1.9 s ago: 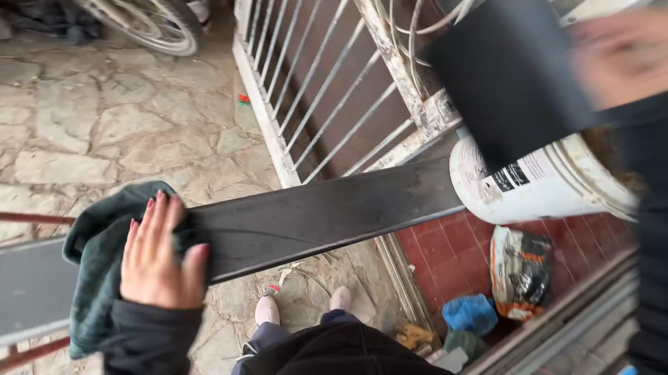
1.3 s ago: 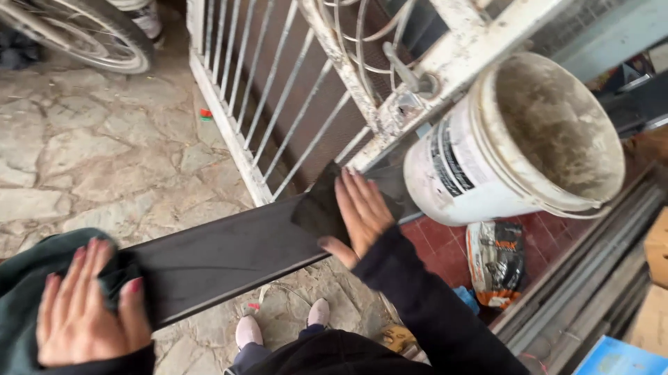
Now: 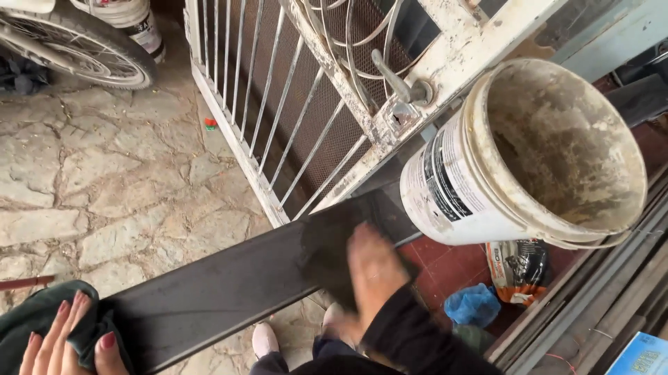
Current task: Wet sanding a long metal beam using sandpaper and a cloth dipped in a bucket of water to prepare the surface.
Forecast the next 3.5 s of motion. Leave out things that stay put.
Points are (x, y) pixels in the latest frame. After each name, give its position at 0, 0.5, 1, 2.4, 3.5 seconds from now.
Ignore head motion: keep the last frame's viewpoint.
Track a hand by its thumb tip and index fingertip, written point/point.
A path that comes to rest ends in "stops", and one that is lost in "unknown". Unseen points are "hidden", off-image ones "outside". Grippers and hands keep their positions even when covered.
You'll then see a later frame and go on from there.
dark green cloth: (50, 331) (60, 320) (56, 324) outside outside
black sandpaper sheet: (357, 266) (349, 250) (378, 233) (361, 270) (355, 259)
left hand: (99, 331)/(91, 302) (104, 324)/(94, 298) (105, 324)/(94, 297) (104, 337)/(88, 310) (111, 319)/(87, 298)
right hand: (318, 327)/(352, 234) (310, 319)/(324, 228) (323, 296)/(361, 216) (323, 334)/(344, 239) (336, 314)/(341, 230)

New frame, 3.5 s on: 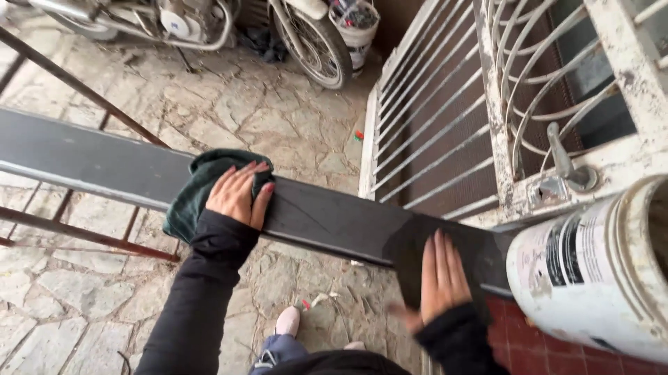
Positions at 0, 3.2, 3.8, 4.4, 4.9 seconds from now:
black sandpaper sheet: (433, 269) (448, 239) (442, 263) (443, 276) (458, 268)
right hand: (391, 300)/(436, 239) (410, 249)/(454, 218) (392, 283)/(448, 238) (383, 289)/(451, 250) (394, 279)/(461, 242)

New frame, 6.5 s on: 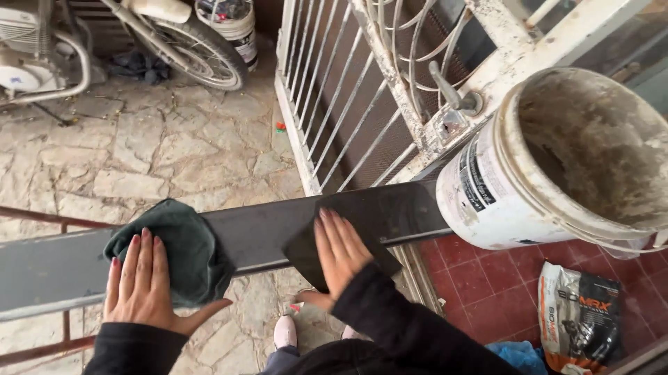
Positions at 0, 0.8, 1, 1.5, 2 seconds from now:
dark green cloth: (169, 253) (399, 210) (387, 228) (277, 232) (396, 206)
black sandpaper sheet: (336, 248) (520, 314) (521, 309) (521, 309) (521, 324)
left hand: (228, 305)/(154, 238) (443, 263)/(434, 187) (424, 273)/(426, 221) (328, 267)/(305, 211) (443, 250)/(427, 187)
right hand: (293, 301)/(319, 222) (497, 329)/(512, 289) (501, 327)/(518, 289) (507, 323)/(524, 305) (504, 338)/(533, 322)

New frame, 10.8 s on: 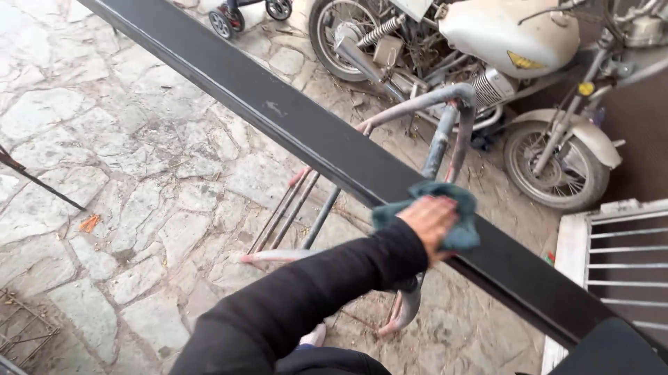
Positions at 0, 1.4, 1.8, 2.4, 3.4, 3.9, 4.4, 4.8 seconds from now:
dark green cloth: (430, 217) (308, 124) (315, 135) (98, 4) outside outside outside outside
black sandpaper sheet: hidden hidden hidden (349, 132) (193, 58) (101, 15) (150, 6) (148, 6)
left hand: (456, 249)/(462, 211) (332, 157)/(343, 114) (336, 159)/(338, 118) outside outside outside outside outside

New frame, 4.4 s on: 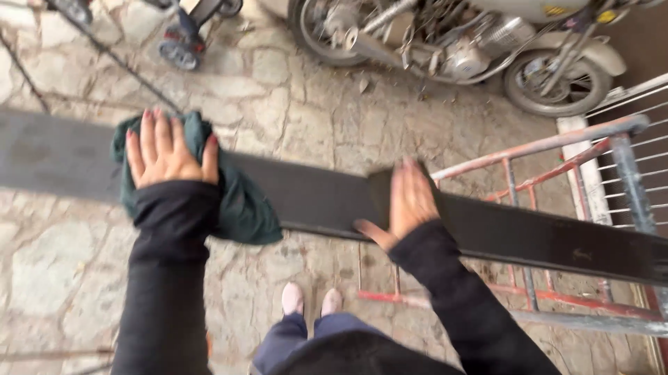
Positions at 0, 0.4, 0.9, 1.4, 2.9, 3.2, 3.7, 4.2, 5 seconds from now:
dark green cloth: (193, 179) (196, 176) (209, 174) (205, 170) (190, 179) (182, 180) (190, 171) stops
black sandpaper sheet: (402, 196) (378, 189) (406, 223) (382, 192) (358, 202) (408, 198) (382, 236) (383, 215) (427, 224)
left hand: (215, 138)/(172, 116) (216, 137)/(172, 115) (226, 129)/(174, 109) (223, 124)/(171, 106) (217, 143)/(176, 122) (209, 152)/(172, 126) (219, 147)/(184, 120) (216, 149)/(181, 123) (219, 142)/(181, 118)
right hand: (357, 223)/(399, 165) (336, 229)/(372, 163) (379, 260)/(407, 193) (354, 220)/(381, 163) (321, 254)/(349, 177) (354, 216)/(413, 173) (320, 267)/(380, 206) (311, 251)/(382, 186) (365, 248)/(427, 195)

